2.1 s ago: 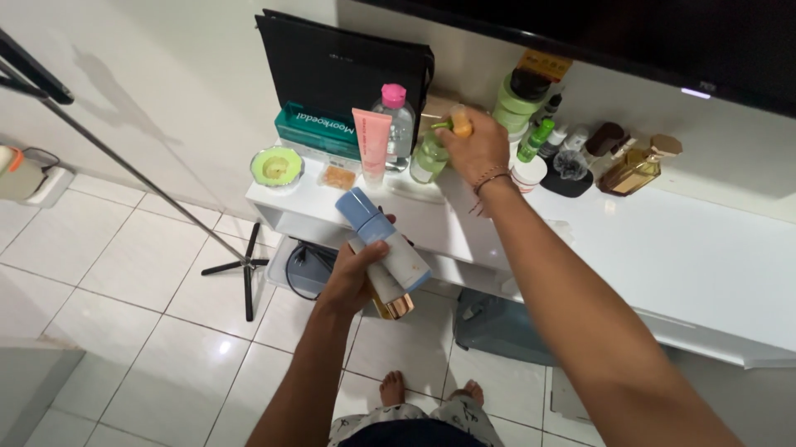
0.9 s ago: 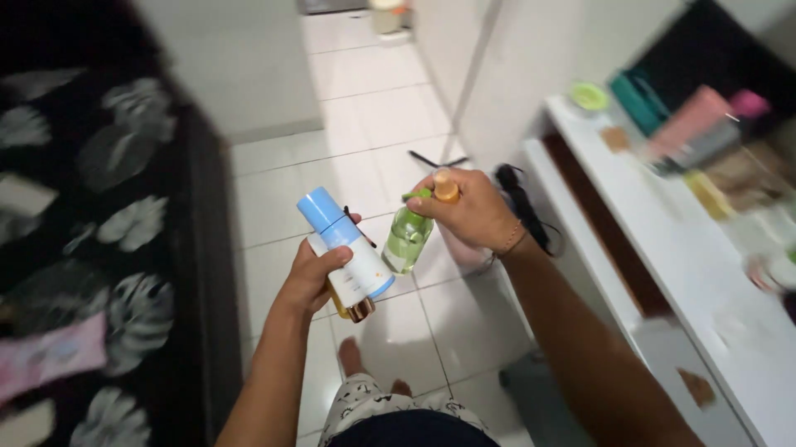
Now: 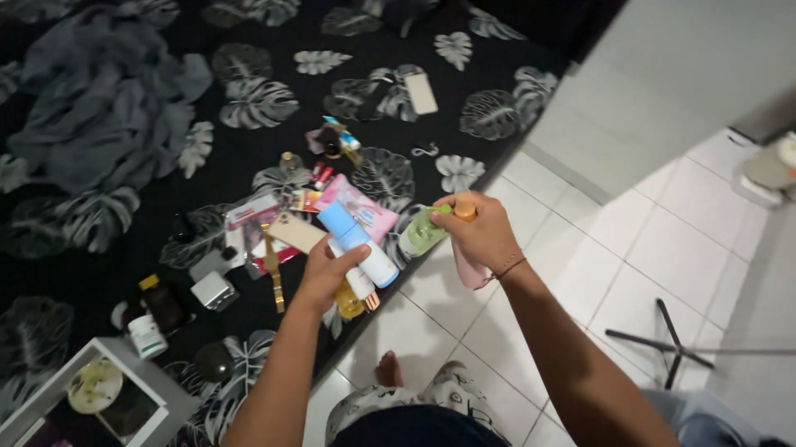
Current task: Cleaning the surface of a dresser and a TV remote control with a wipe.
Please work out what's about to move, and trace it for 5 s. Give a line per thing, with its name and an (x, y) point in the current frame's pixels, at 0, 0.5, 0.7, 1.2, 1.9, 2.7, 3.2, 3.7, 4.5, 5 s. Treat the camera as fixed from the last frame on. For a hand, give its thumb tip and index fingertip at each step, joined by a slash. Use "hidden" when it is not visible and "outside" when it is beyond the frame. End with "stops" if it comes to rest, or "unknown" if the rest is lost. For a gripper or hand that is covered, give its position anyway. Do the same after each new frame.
bunch of toiletries with blue-capped white bottle: (356, 255) (359, 182) (366, 152) (363, 131) (346, 131) (377, 126) (377, 126) (377, 126) hidden hidden
green pump bottle: (422, 232) (402, 174) (397, 146) (386, 142) (392, 134) (392, 134) (392, 134) (392, 134) hidden hidden
pink spray bottle with orange top: (470, 255) (436, 181) (428, 153) (410, 136) (391, 135) (417, 120) (417, 120) (417, 120) hidden hidden
left hand: (365, 250)/(359, 236) (373, 187)/(355, 176) (383, 161)/(364, 152) (375, 149)/(345, 146) (334, 149)/(322, 143) (398, 170)/(408, 174) (455, 117)/(458, 138) (558, 220)/(539, 247) outside outside
right hand: (435, 217)/(437, 212) (404, 152)/(407, 150) (398, 128)/(403, 126) (380, 118)/(383, 120) (376, 113)/(389, 108) (413, 150)/(415, 146) (458, 145)/(449, 142) (548, 245)/(542, 246) outside outside

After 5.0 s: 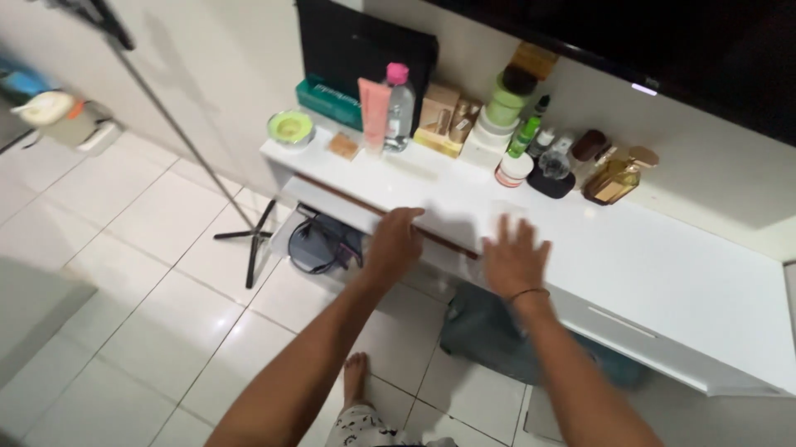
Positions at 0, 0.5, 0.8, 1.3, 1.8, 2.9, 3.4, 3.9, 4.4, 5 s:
white wipe: (506, 216) (498, 204) (442, 195) (402, 178) (405, 191) (454, 192) (377, 160) (382, 159) (418, 156) (386, 176)
white comb: hidden hidden (406, 209) (385, 183) (375, 179) (330, 71) (299, 28) (299, 53) (334, 70) (323, 63)
pink tube: (374, 113) (374, 113) (374, 113) (374, 113) (374, 113) (370, 96) (345, 59) (338, 84) (362, 101) (357, 92)
left hand: (415, 229)/(419, 210) (418, 215)/(416, 180) (400, 206)/(407, 200) (384, 188)/(391, 180) (372, 185)/(379, 183) (357, 88)/(345, 60) (335, 38)/(311, 36) (330, 64)/(308, 62) (356, 81)/(341, 80) (343, 81)/(321, 71)
right hand: (487, 243)/(506, 220) (465, 209)/(497, 193) (426, 210)/(439, 187) (395, 195)/(402, 166) (404, 199)/(414, 171) (417, 197)/(447, 181) (350, 162)/(368, 145) (351, 163)/(364, 150) (394, 157)/(409, 143) (355, 179)/(374, 164)

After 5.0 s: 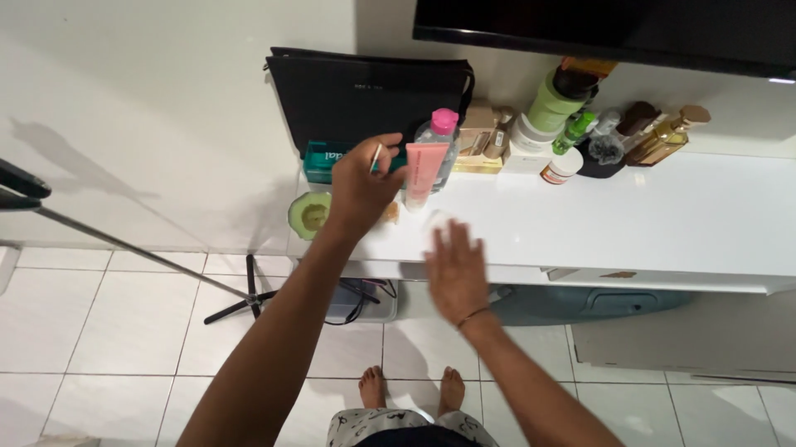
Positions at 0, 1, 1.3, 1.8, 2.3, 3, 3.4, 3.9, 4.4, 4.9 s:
white wipe: (440, 227) (396, 240) (352, 224) (345, 210) (387, 238) (499, 247) (477, 232) (465, 184) (523, 187) (652, 239)
white comb: (376, 158) (320, 244) hidden hidden hidden hidden hidden (338, 244) (418, 273) (448, 245)
small orange packet: (389, 212) hidden hidden hidden hidden hidden hidden hidden hidden (457, 245)
small green bowl: (311, 215) (311, 215) (320, 201) (274, 225) (324, 224) (333, 212) (330, 214) (333, 207) stops
left hand: (405, 169)/(380, 170) (341, 260)/(319, 229) (341, 208)/(273, 170) (294, 244)/(241, 215) (341, 250)/(292, 212) (356, 240)/(312, 185) (360, 240)/(302, 185) (363, 260)/(346, 239) (419, 264)/(427, 248) (447, 214)/(461, 217)
right hand: (428, 256)/(439, 229) (390, 273)/(397, 240) (346, 248)/(355, 219) (326, 239)/(342, 205) (384, 273)/(382, 240) (495, 276)/(499, 251) (468, 249)/(470, 240) (450, 204)/(453, 183) (501, 201)/(516, 181) (629, 252)/(649, 235)

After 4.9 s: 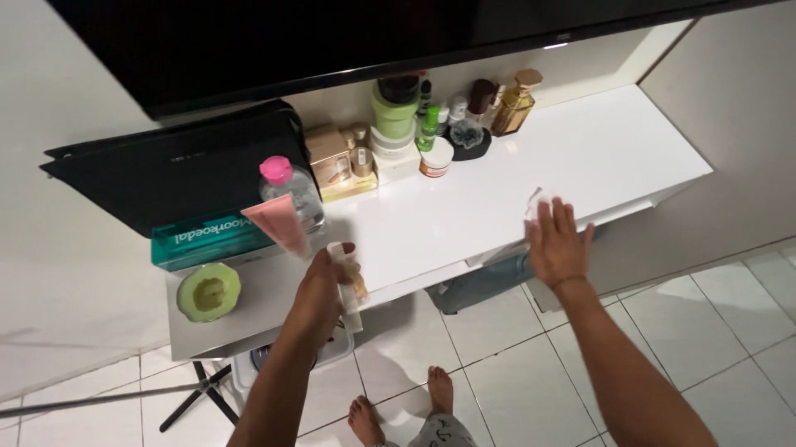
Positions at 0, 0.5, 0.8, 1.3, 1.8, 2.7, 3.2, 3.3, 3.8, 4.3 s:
white wipe: (539, 206) (520, 218) (599, 183) (562, 179) (532, 177) (509, 194) (510, 194) (508, 196) (520, 209) (486, 226)
white comb: (345, 286) (385, 231) (424, 222) (410, 202) hidden hidden hidden hidden (336, 244) (368, 248)
small orange packet: (356, 281) (393, 227) (427, 211) (415, 204) hidden hidden (293, 271) stops
left hand: (329, 257)/(351, 250) (386, 209)/(397, 199) (426, 200)/(432, 188) (434, 190)/(424, 189) (391, 255)/(395, 231) (325, 273)/(320, 265) (363, 268)/(356, 257) (382, 266)/(381, 248) (399, 247)/(399, 226) (439, 277)/(442, 240)
right hand: (523, 225)/(536, 202) (518, 246)/(518, 216) (585, 201)/(596, 180) (562, 208)/(561, 180) (530, 198)/(535, 178) (502, 218)/(508, 193) (500, 220)/(509, 193) (497, 220)/(508, 193) (506, 237)/(508, 209) (485, 255)/(481, 227)

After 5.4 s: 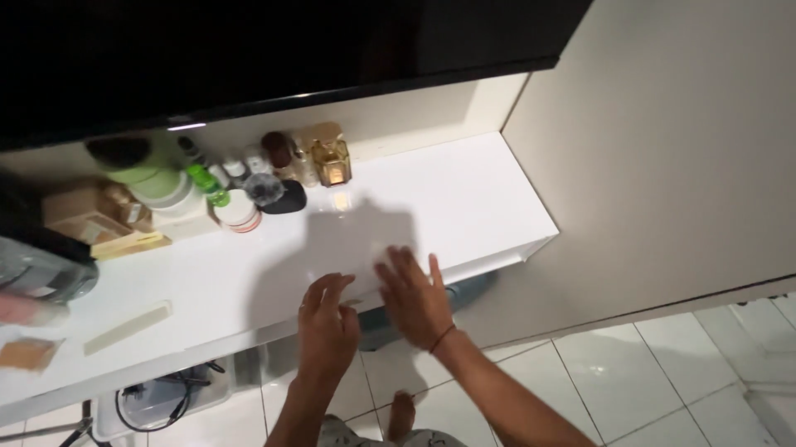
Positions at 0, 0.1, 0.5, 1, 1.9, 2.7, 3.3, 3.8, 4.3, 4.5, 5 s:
white wipe: (391, 260) (416, 260) (509, 185) (384, 243) (484, 286) (514, 353) (550, 418) outside outside outside outside
white drawer with cables and cardboard box: (386, 298) (386, 298) (386, 298) (386, 298) (410, 300) (430, 306) (447, 334) (442, 430) outside outside outside
left hand: (344, 312)/(350, 281) (356, 300)/(364, 272) (377, 292)/(389, 274) (377, 297)/(385, 290) (426, 294)/(431, 293) (424, 311)/(423, 319) (448, 389)/(433, 394) outside outside outside outside
right hand: (387, 291)/(377, 262) (412, 287)/(407, 258) (492, 204)/(512, 184) (382, 280)/(378, 250) (513, 279)/(482, 268) (523, 323)/(509, 328) (552, 361)/(530, 380) outside outside outside outside

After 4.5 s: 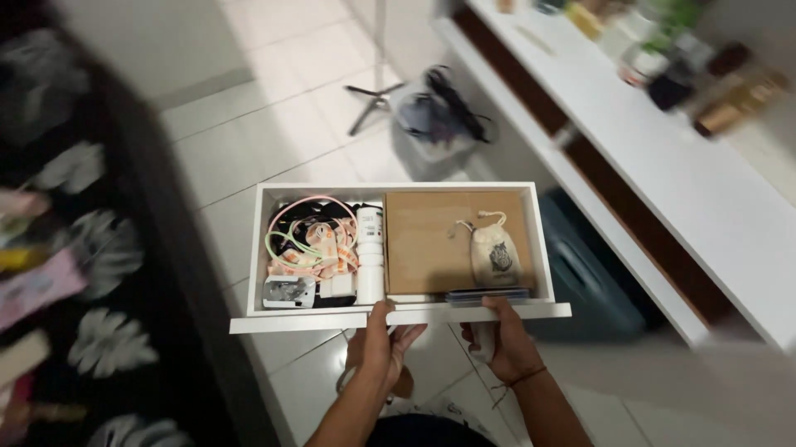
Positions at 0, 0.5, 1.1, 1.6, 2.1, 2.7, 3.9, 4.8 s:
white wipe: (483, 343) (342, 290) (227, 181) (136, 93) (59, 52) (48, 62) (4, 124) outside
white drawer with cables and cardboard box: (398, 252) (219, 260) (100, 177) (28, 101) outside outside (6, 172) outside
left hand: (390, 305)/(395, 303) (247, 310)/(257, 307) (146, 221)/(159, 222) (78, 145)/(98, 144) (33, 118)/(51, 117) (57, 128)/(73, 130) (48, 159)/(60, 152) outside
right hand: (486, 299)/(471, 312) (323, 251)/(320, 267) (202, 154)/(207, 168) (109, 74)/(118, 89) (27, 42)/(42, 58) (26, 66)/(34, 72) outside/(13, 139) outside

